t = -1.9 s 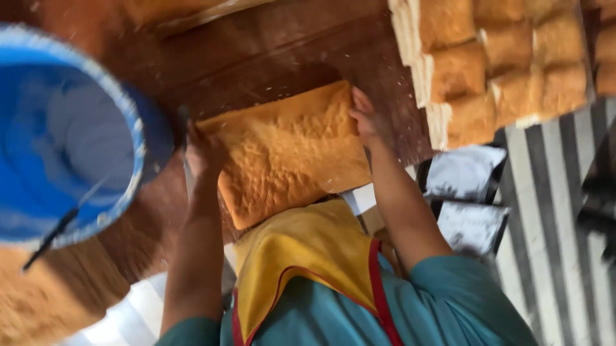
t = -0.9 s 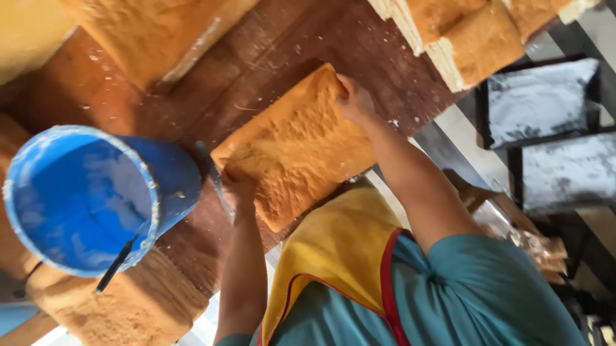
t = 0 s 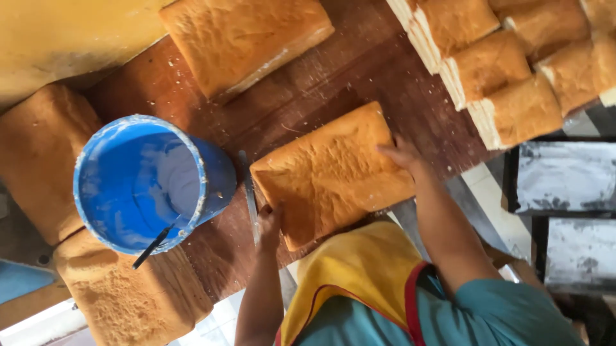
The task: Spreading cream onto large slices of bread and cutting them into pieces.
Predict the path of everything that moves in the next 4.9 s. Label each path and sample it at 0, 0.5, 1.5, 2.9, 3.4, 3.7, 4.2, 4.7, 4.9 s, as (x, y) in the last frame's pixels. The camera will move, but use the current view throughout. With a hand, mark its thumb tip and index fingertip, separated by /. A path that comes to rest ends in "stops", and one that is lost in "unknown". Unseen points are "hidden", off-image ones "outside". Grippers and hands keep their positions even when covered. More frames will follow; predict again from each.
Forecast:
large golden bread slab: (332, 175) (276, 112) outside (292, 192) (286, 202) (289, 198) (292, 194) stops
cream-filled layered bread slab: (246, 40) (246, 40) (200, 40) hidden hidden hidden hidden hidden hidden
left hand: (281, 202)/(280, 205) (208, 139)/(186, 131) (126, 44)/(113, 29) (321, 246)/(319, 215) (353, 246)/(350, 212) (353, 241)/(356, 211) (329, 244)/(330, 221) (323, 251)/(325, 233) (322, 241)/(323, 231)
right hand: (377, 149)/(388, 139) (354, 87)/(355, 49) outside (374, 196)/(388, 180) (371, 210)/(380, 197) (375, 208)/(387, 195) (380, 202)/(390, 192) (378, 204)/(392, 182) (377, 211)/(385, 184)

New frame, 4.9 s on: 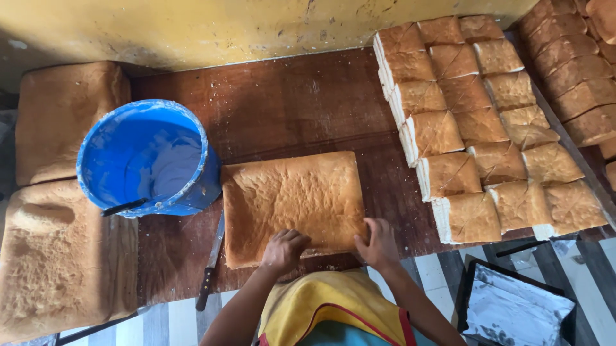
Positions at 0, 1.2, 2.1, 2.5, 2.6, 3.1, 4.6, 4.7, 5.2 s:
large golden bread slab: (293, 207) (298, 202) (293, 214) (291, 223) (277, 226) (288, 222) (283, 224) (286, 223) (290, 214)
left hand: (304, 247)/(307, 240) (289, 257)/(293, 246) (224, 258)/(223, 254) (218, 234)/(216, 225) (220, 229)/(214, 218) (226, 227)/(222, 225) (225, 227)/(220, 221) (226, 228)/(221, 221) (229, 247)/(225, 246)
right hand: (353, 240)/(365, 221) (364, 235)/(378, 219) (342, 211)/(361, 189) (346, 199)/(359, 183) (353, 198)/(363, 183) (346, 198)/(344, 189) (336, 184)/(334, 177) (337, 182)/(338, 175) (355, 237)/(354, 228)

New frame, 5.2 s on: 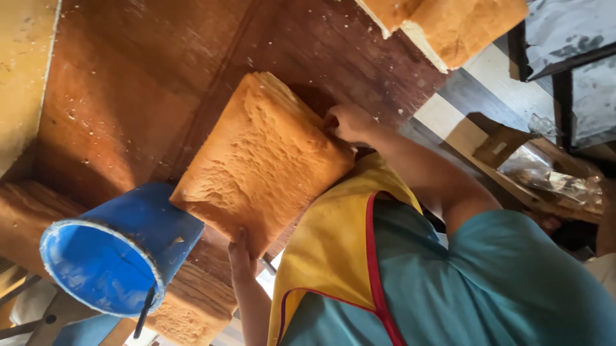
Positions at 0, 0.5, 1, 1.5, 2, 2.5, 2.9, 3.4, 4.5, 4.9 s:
large golden bread slab: (260, 161) (262, 164) (256, 167) (248, 163) (250, 162) (254, 172) (263, 179) (261, 181) (256, 174) (253, 173)
left hand: (242, 227)/(242, 224) (243, 228)/(246, 224) (239, 228)/(242, 226) (233, 229)/(235, 226) (233, 225)/(237, 225) (210, 212)/(208, 207) (214, 208)/(220, 209) (219, 211)/(223, 212) (214, 215)/(216, 216) (218, 224)/(222, 223)
right hand: (333, 130)/(326, 121) (332, 132)/(323, 122) (318, 125)/(299, 119) (333, 144)/(325, 137) (322, 130)/(321, 118) (282, 129)/(304, 112) (274, 130)/(285, 104) (276, 134)/(285, 111) (314, 166)/(323, 147) (305, 156)/(319, 140)

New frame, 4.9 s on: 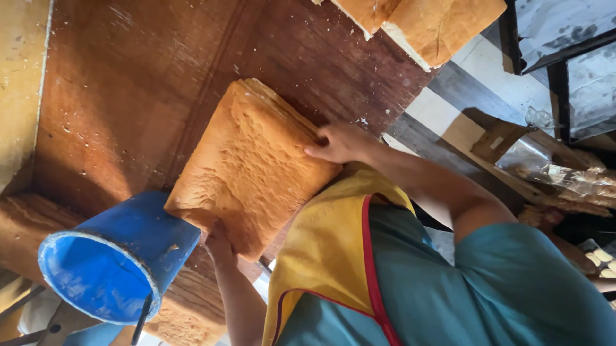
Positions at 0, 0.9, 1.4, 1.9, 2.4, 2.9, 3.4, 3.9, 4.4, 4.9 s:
large golden bread slab: (252, 168) (257, 170) (259, 167) (253, 163) (240, 153) (238, 147) (228, 163) (200, 191) (206, 168) (235, 149)
long black-handled bread knife: (265, 269) (265, 269) (265, 269) (265, 269) (265, 269) (265, 269) (265, 269) (210, 233) (239, 220) (327, 238)
left hand: (216, 219)/(220, 219) (219, 215)/(221, 213) (228, 211)/(227, 210) (228, 218)/(228, 215) (225, 218)/(231, 216) (233, 212)/(235, 210) (235, 222)/(245, 210) (256, 234)/(245, 237) (291, 255)/(283, 254) (373, 251)/(374, 249)
right hand: (305, 151)/(319, 136) (258, 99)/(259, 88) (298, 108)/(296, 105) (308, 125)/(305, 115) (332, 128)/(320, 124) (318, 125)/(331, 120) (307, 102)/(312, 79) (319, 105)/(313, 100) (311, 59)/(307, 59) (281, 10)/(275, 23)

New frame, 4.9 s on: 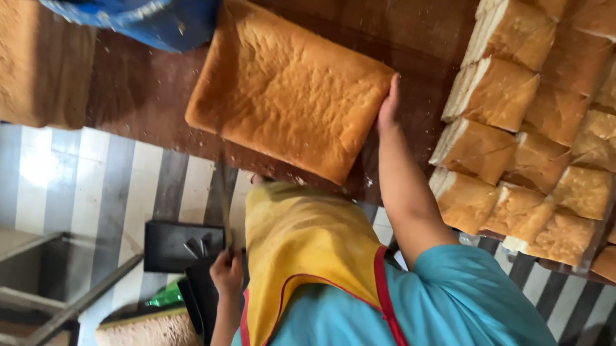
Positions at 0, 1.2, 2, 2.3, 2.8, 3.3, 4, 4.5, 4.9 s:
large golden bread slab: (291, 88) (275, 95) stops
long black-handled bread knife: (225, 207) (297, 121) (304, 127) (310, 107) (309, 103) (312, 97) (306, 119) (304, 124) (291, 152)
left hand: (237, 249)/(238, 249) (283, 190)/(282, 157) (295, 193)/(288, 158) (301, 179)/(296, 144) (301, 179)/(296, 143) (296, 176)/(297, 141) (287, 188)/(293, 156) (294, 180)/(295, 148) (286, 196)/(288, 164)
right hand: (400, 75)/(380, 69) (366, 190)/(391, 169) (312, 158)/(329, 108) (307, 148)/(320, 106) (296, 152)/(317, 104) (311, 144)/(298, 111) (299, 158)/(298, 115) (314, 152)/(320, 119) (311, 155)/(324, 122)

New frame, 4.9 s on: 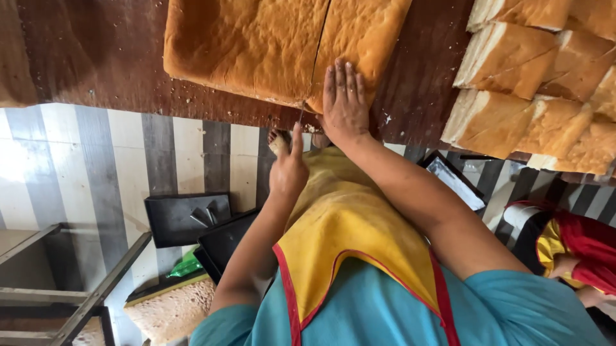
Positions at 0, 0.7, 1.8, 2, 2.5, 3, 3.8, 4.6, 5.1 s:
long black-handled bread knife: (302, 111) (300, 105) (298, 23) (264, 56) (243, 37) (229, 25) (242, 40) (249, 31) (252, 32)
left hand: (299, 161)/(297, 124) (297, 152)/(297, 117) (298, 144)/(283, 116) (270, 142)/(255, 113) (240, 145)/(232, 109) (233, 131)/(218, 91) (235, 144)/(227, 105) (244, 131)/(234, 93) (245, 129)/(237, 91)
right hand: (322, 110)/(333, 68) (323, 111)/(335, 67) outside outside (336, 156)/(332, 148) (285, 133)/(293, 129) (244, 101)/(254, 38) (241, 99)/(231, 42) (240, 98)/(226, 48)

